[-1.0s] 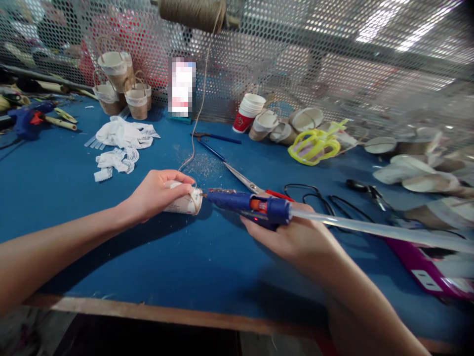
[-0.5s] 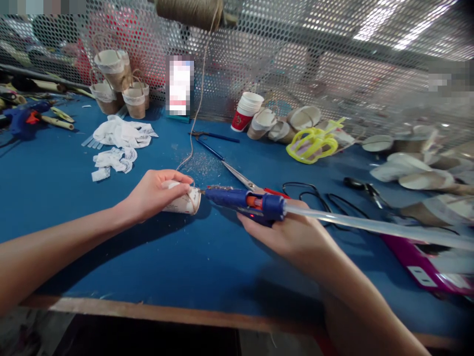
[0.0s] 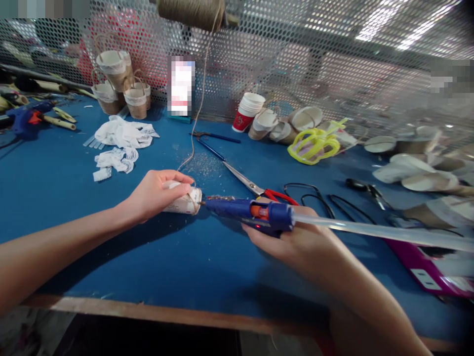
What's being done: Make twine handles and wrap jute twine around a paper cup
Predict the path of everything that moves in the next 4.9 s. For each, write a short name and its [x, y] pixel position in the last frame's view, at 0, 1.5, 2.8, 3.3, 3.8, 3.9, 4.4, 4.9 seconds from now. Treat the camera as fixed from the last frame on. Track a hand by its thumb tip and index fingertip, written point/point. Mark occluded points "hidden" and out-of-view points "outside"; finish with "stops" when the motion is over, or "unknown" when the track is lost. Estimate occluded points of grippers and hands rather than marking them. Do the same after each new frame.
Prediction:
blue hot glue gun: [256, 213] [249, 217] [254, 210] [248, 200] [251, 209] [252, 211] [269, 189] [259, 156]
right hand: [253, 217]/[253, 230] [259, 224]/[249, 239] [255, 218]/[252, 233] [244, 209]/[245, 219] unknown

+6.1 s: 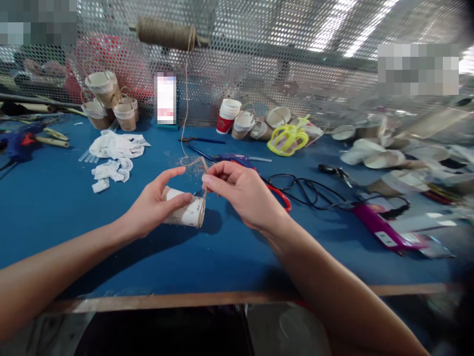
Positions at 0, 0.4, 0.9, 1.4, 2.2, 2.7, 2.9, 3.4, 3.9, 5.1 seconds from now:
jute twine strand: [200, 159] [203, 161] [202, 163] [204, 162] [202, 165] [202, 165] [205, 161] [202, 169] [199, 174] [189, 185]
left hand: [194, 193]/[186, 170] [196, 196]/[187, 174] [195, 198]/[190, 175] [195, 198]/[190, 175] [196, 199]/[191, 175] [196, 199]/[192, 176] [197, 200]/[192, 177] [197, 200]/[194, 177] [195, 201]/[194, 178] [190, 186]/[186, 174]
right hand: [201, 177]/[204, 180] [204, 178]/[207, 180] [203, 179]/[205, 182] [204, 179]/[207, 183] [204, 181]/[207, 184] [203, 182]/[207, 185] [205, 180]/[210, 183] [202, 185]/[206, 189] [199, 189]/[202, 193] [204, 179]/[206, 189]

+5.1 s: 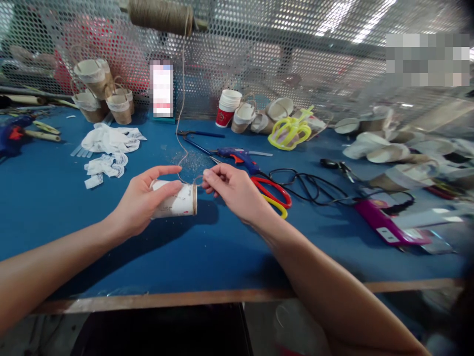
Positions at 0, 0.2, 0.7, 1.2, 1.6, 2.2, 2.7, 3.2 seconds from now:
white paper cup: [178, 200] [175, 198] [173, 196] [175, 195] [177, 194] [180, 191] [181, 197] [187, 207]
jute twine strand: [185, 181] [194, 175] [193, 174] [195, 173] [198, 175] [200, 172] [194, 175] [175, 160]
left hand: [186, 182]/[182, 169] [182, 178]/[178, 170] [181, 177]/[177, 171] [182, 178]/[178, 170] [186, 189]/[183, 173] [187, 187]/[185, 171] [187, 190]/[190, 173] [191, 199]/[197, 191]
right hand: [200, 174]/[203, 184] [194, 185]/[198, 193] [193, 200]/[194, 203] [193, 197]/[195, 200] [194, 193]/[197, 197] [197, 193]/[200, 197] [204, 170]/[197, 177] [201, 176]/[182, 188]

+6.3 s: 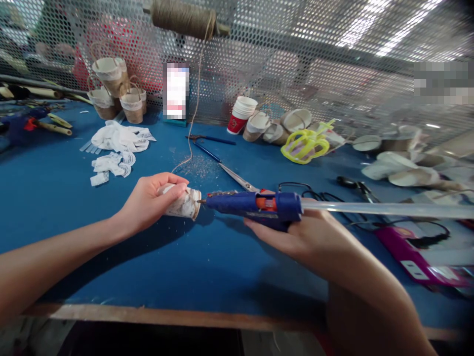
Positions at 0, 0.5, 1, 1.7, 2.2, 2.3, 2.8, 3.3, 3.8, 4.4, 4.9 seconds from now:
blue hot glue gun: [258, 206] [259, 206] [264, 200] [265, 203] [265, 205] [261, 210] [265, 205] [264, 207] [269, 200] [264, 193] [260, 198]
jute twine strand: [186, 160] [187, 159] [187, 159] [188, 159] [187, 158] [187, 160] [187, 159] [187, 159] [189, 156] [189, 150] [189, 151]
right hand: [253, 222]/[249, 219] [249, 214]/[257, 227] [253, 212]/[260, 227] unknown

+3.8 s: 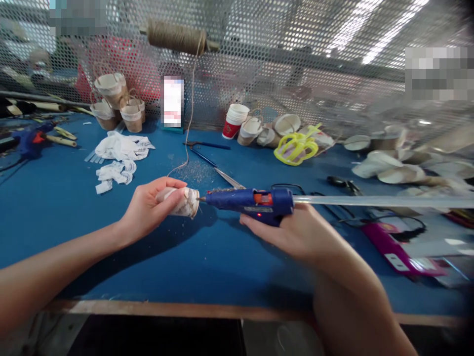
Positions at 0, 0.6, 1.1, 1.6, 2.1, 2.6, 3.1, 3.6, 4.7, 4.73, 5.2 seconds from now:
white paper cup: [183, 202] [180, 198] [181, 198] [187, 190] [197, 199] [195, 211] [190, 210] stops
blue hot glue gun: [256, 202] [252, 196] [248, 200] [264, 155] [264, 162] [264, 172] stops
jute twine strand: [184, 164] [184, 159] [185, 159] [186, 153] [185, 158] [204, 170] [207, 171] [212, 169] [210, 176] stops
left hand: [182, 191]/[184, 190] [180, 186]/[183, 187] [180, 186]/[182, 186] [187, 176]/[188, 177] [196, 189]/[199, 186] [201, 199]/[205, 181] [198, 199]/[195, 180] [197, 200]/[195, 182] [199, 205]/[199, 184] stops
right hand: [244, 213]/[254, 224] [241, 208]/[246, 213] [243, 211]/[243, 216] [256, 164]/[259, 177] [233, 160]/[228, 176] [207, 194]/[193, 188] [206, 193]/[205, 198] [210, 190]/[211, 196] [206, 194]/[212, 200] stops

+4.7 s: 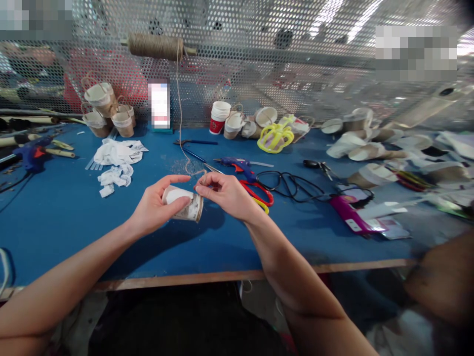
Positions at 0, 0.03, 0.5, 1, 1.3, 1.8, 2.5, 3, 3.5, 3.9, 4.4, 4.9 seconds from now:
white paper cup: [184, 205] [185, 205] [184, 204] [184, 205] [184, 205] [176, 192] stops
jute twine strand: [197, 173] [197, 173] [197, 174] [197, 175] [197, 175] [183, 167] stops
left hand: [190, 198]/[189, 181] [190, 198]/[189, 180] [189, 197]/[189, 180] [190, 198]/[189, 181] [191, 198]/[189, 181] [179, 180]/[175, 171] [181, 183]/[176, 174] stops
right hand: [195, 188]/[201, 192] [195, 188]/[201, 192] [196, 188]/[201, 194] [195, 189]/[202, 194] [194, 189]/[201, 193] [197, 182]/[199, 188] [193, 197]/[192, 200] [194, 195]/[194, 200] [194, 193]/[194, 200] [194, 191]/[195, 198] [193, 195]/[195, 198] [193, 197]/[197, 199]

